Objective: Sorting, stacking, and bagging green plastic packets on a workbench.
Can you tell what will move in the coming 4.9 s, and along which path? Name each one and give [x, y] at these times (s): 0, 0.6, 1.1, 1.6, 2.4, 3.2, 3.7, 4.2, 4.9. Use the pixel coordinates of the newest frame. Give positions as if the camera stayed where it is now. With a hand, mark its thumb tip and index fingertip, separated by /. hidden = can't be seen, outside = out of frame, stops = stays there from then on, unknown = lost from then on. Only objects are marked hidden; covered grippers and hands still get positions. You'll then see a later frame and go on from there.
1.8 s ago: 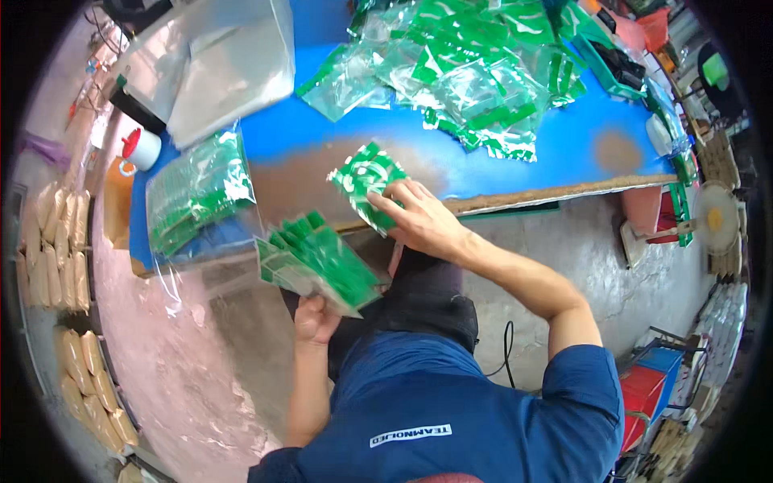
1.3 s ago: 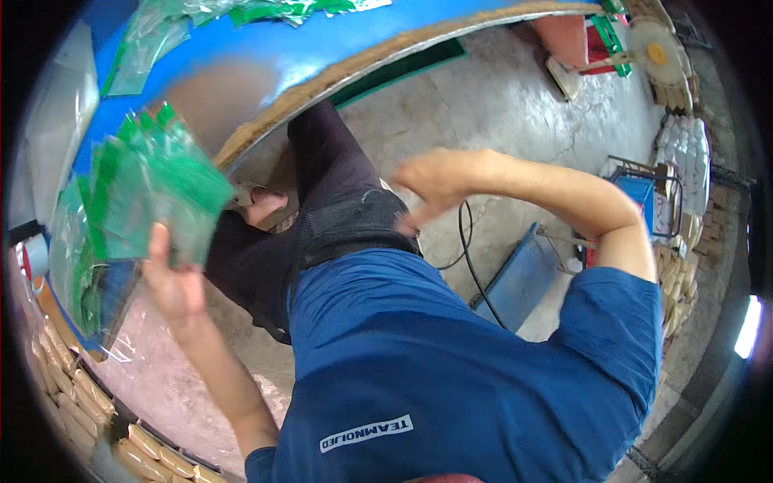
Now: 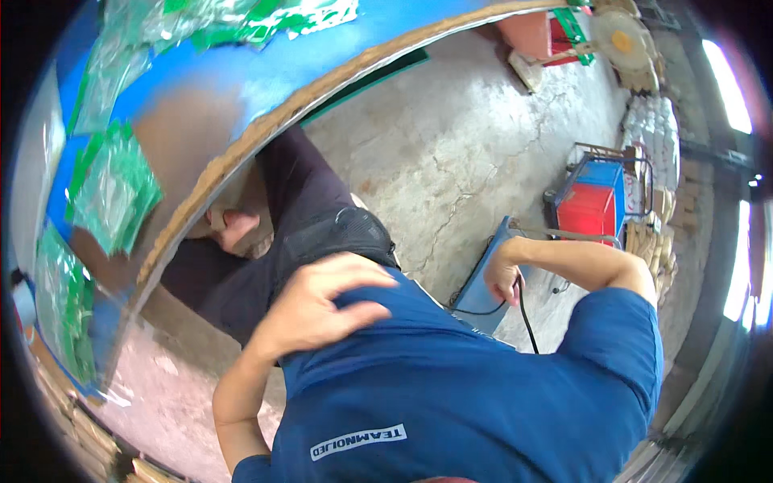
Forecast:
left hand: [383, 311]/[391, 287] [579, 381]/[602, 363] unknown
right hand: [507, 308]/[503, 307] [302, 170]/[302, 157] [233, 173]/[218, 165] [380, 175]/[373, 164] [353, 275]/[347, 262] [347, 215]/[319, 199] [393, 233]/[392, 225] [312, 133]/[310, 121] [125, 161]/[127, 114]

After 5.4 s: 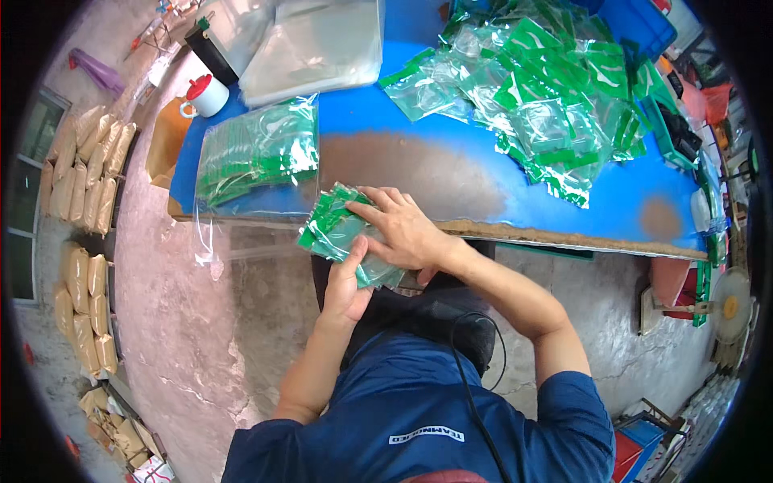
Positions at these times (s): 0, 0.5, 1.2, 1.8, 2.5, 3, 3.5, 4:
stack of green plastic packets: [350, 235] [360, 243] [362, 241] [366, 236] [384, 240] [376, 242] [375, 237] [373, 236]
green plastic packet: [420, 92] [420, 92] [418, 138] hidden hidden hidden hidden hidden
green plastic packet: hidden [444, 72] [444, 72] [428, 126] [445, 195] [424, 229] [422, 191] hidden
green plastic packet: hidden hidden hidden hidden hidden hidden [535, 113] [458, 164]
left hand: [360, 241]/[364, 228] [357, 268]/[361, 247] [353, 271]/[362, 245] [366, 264]/[366, 238] [376, 268]/[381, 242] [375, 269]/[375, 240] [365, 262]/[375, 238] [356, 271]/[364, 245]
right hand: [362, 232]/[354, 200] [419, 212]/[405, 200] [409, 178]/[411, 149] [428, 170]/[426, 156] [425, 219]/[431, 215] [426, 168]/[416, 207] [438, 219]/[435, 200] [444, 226]/[452, 172]

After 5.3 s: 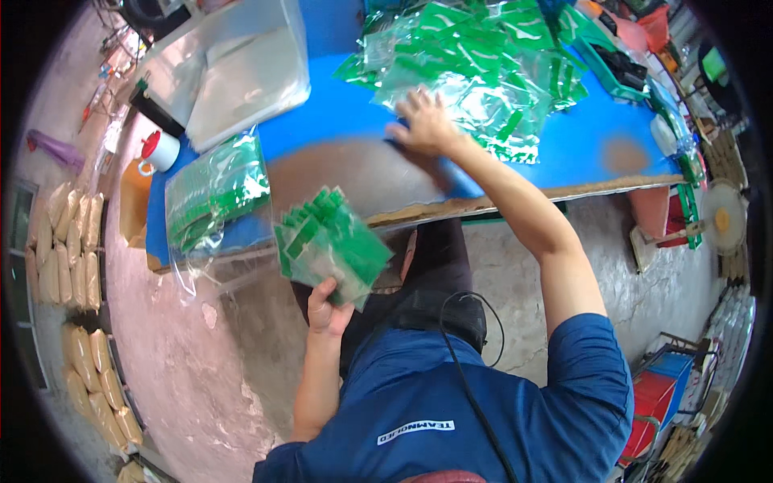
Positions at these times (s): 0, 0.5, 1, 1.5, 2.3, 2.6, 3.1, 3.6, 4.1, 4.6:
stack of green plastic packets: [331, 245] [335, 247] [332, 243] [320, 250] [325, 232] [332, 165] [323, 165] [321, 165] [326, 178] [320, 224]
green plastic packet: hidden [426, 113] [399, 126] [377, 129] hidden hidden hidden hidden hidden hidden
left hand: [329, 282]/[333, 253] [334, 279]/[336, 252] [332, 281]/[331, 252] [317, 288]/[321, 257] [320, 272]/[322, 241] [342, 207]/[327, 165] [344, 200]/[296, 144] [345, 204]/[288, 144] [348, 220]/[322, 171] [308, 264]/[312, 209]
right hand: [387, 131]/[398, 101] [429, 147]/[447, 124] [384, 171]/[387, 150] [375, 167]/[382, 141] [438, 148]/[443, 115] [354, 207]/[362, 114] [342, 206]/[352, 134] [342, 217]/[341, 143] [349, 214]/[352, 160] [354, 197]/[320, 261]

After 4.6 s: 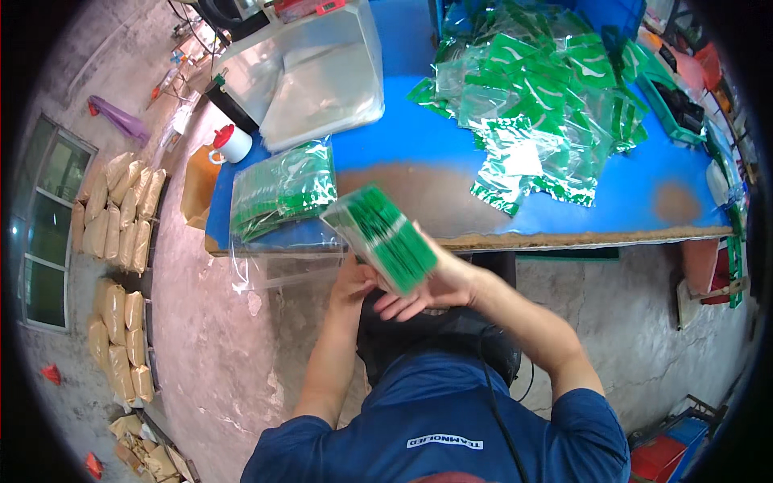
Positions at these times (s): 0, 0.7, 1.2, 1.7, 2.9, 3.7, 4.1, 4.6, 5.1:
stack of green plastic packets: [382, 238] [386, 266] [412, 190] [359, 199] [327, 186] [347, 182] [355, 192] stops
clear bag of green packets: [284, 196] [284, 196] [285, 201] [304, 197] [355, 206] [367, 198] [373, 201] stops
left hand: [364, 273]/[376, 223] [354, 281]/[304, 238] [255, 238]/[250, 233] [321, 205]/[315, 207] [273, 190]/[300, 183] [291, 171]/[326, 168] [295, 176]/[323, 172] [317, 189]/[321, 170] [346, 206]/[329, 164]
right hand: [417, 219]/[376, 272] [401, 281]/[414, 205] [416, 213]/[454, 161] [358, 197]/[363, 182] [322, 167]/[344, 162] [364, 175]/[382, 168] [378, 191]/[391, 175] [397, 186]/[398, 181] [397, 165]/[397, 182]

